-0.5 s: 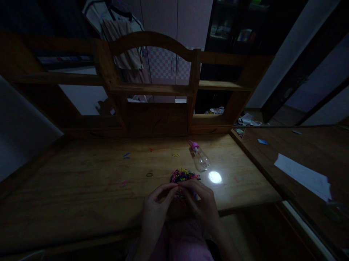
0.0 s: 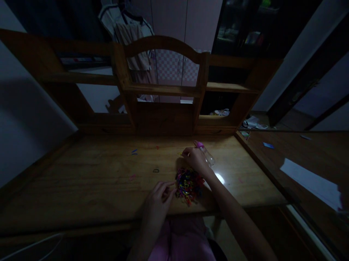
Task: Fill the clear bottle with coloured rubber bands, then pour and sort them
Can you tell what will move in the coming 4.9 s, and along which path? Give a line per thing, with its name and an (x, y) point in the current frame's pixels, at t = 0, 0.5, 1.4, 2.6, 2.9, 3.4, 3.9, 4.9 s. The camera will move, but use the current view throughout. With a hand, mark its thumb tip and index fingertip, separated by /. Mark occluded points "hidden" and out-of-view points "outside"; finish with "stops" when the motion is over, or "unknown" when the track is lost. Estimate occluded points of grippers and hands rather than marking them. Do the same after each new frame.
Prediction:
black rubber band: hidden hidden (178, 171) (156, 169) stops
left hand: (173, 189)/(175, 185) (182, 182)/(182, 177) (175, 174)/(175, 172) (171, 181)/(183, 164) (179, 172)/(185, 169) (181, 170)/(181, 171) (176, 172)/(175, 174) (177, 174)/(176, 176)
right hand: (184, 154)/(183, 154) (204, 165)/(202, 167) (206, 171)/(204, 171) (205, 171)/(204, 172) (205, 171)/(203, 172) (205, 171)/(203, 171) (205, 171)/(203, 172) (204, 172)/(201, 173)

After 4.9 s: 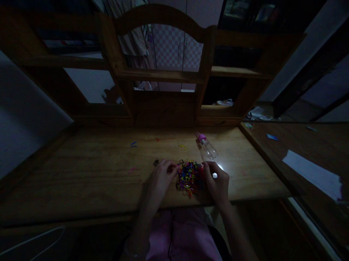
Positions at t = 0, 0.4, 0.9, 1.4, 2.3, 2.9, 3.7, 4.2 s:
pink rubber band: (178, 166) (164, 161) (132, 169) stops
left hand: (178, 167)/(177, 169) (163, 161)/(163, 160) (131, 168)/(131, 169) (178, 174)/(180, 172) (178, 176)/(181, 169) (182, 177)/(185, 170) (180, 177)/(183, 173) (178, 177)/(181, 176)

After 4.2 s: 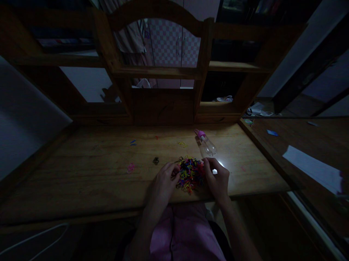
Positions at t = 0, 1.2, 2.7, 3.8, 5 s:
blue rubber band: hidden (178, 168) (132, 143) stops
left hand: (178, 173)/(180, 173) (179, 170)/(174, 169) (164, 160)/(166, 158) (185, 179)/(186, 180) (181, 182)/(179, 179)
right hand: (206, 162)/(203, 163) (185, 176)/(178, 171) (218, 155)/(216, 154) (215, 170)/(210, 171) (191, 177)/(189, 175)

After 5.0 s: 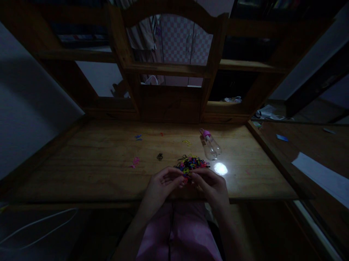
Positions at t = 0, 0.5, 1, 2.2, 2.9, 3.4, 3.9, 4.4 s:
red rubber band: (186, 178) (161, 134) (162, 134) (162, 134) (162, 134) (162, 134) hidden hidden
yellow rubber band: (190, 174) (198, 166) (187, 143) stops
red rubber band: hidden hidden hidden hidden hidden (200, 177) (169, 139) (162, 134)
left hand: (183, 179)/(182, 176) (162, 132)/(162, 132) (171, 155)/(173, 156) (199, 170)/(202, 171) (194, 166)/(197, 164) (198, 175)/(198, 172) (170, 141)/(169, 139) (183, 156)/(183, 154)
right hand: (193, 175)/(192, 174) (201, 167)/(200, 165) (191, 140)/(188, 139) (221, 174)/(217, 172) (222, 174)/(218, 172) (204, 178)/(202, 178) (211, 173)/(209, 174) (206, 175)/(204, 175)

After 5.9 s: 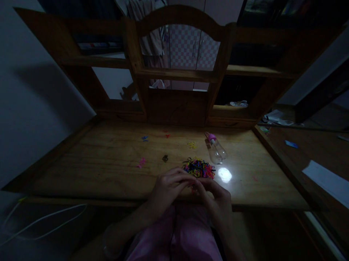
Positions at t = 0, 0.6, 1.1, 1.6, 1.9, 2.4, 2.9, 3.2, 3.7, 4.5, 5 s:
bunch of red rubber bands: hidden hidden (210, 173) (210, 172) (212, 171) (213, 169) (207, 172) (206, 169) (211, 173) (200, 179) (192, 183)
left hand: (192, 182)/(196, 180) (165, 155)/(167, 152) (182, 178)/(184, 180) stops
right hand: (197, 183)/(195, 183) (228, 179)/(225, 176) (218, 180)/(213, 170) (214, 176)/(211, 175) (216, 174)/(216, 174) (217, 168)/(216, 169) (211, 176)/(209, 174) (209, 174)/(206, 173) (215, 173)/(215, 174) (197, 189)/(190, 181) (198, 186)/(192, 181)

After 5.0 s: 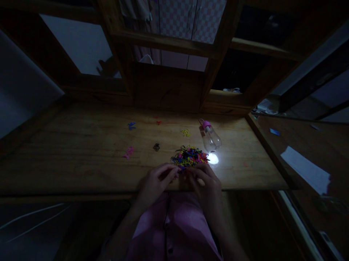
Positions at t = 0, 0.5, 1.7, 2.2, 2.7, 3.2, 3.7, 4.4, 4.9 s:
bunch of red rubber bands: (187, 172) (205, 154) (157, 118) (158, 122) stops
left hand: (177, 170)/(180, 172) (177, 171)/(180, 173) (176, 168)/(180, 172) (176, 168)/(179, 174) (175, 167)/(178, 163) (185, 158)/(188, 153) (185, 155)/(185, 154) (187, 155)/(187, 154) (191, 156)/(187, 155)
right hand: (192, 175)/(187, 170) (205, 153)/(202, 151) (157, 112)/(153, 114) (165, 100)/(161, 108) (220, 150)/(213, 156) (214, 154)/(209, 160) (214, 154)/(209, 160) (195, 164)/(197, 150) (206, 157)/(203, 153)

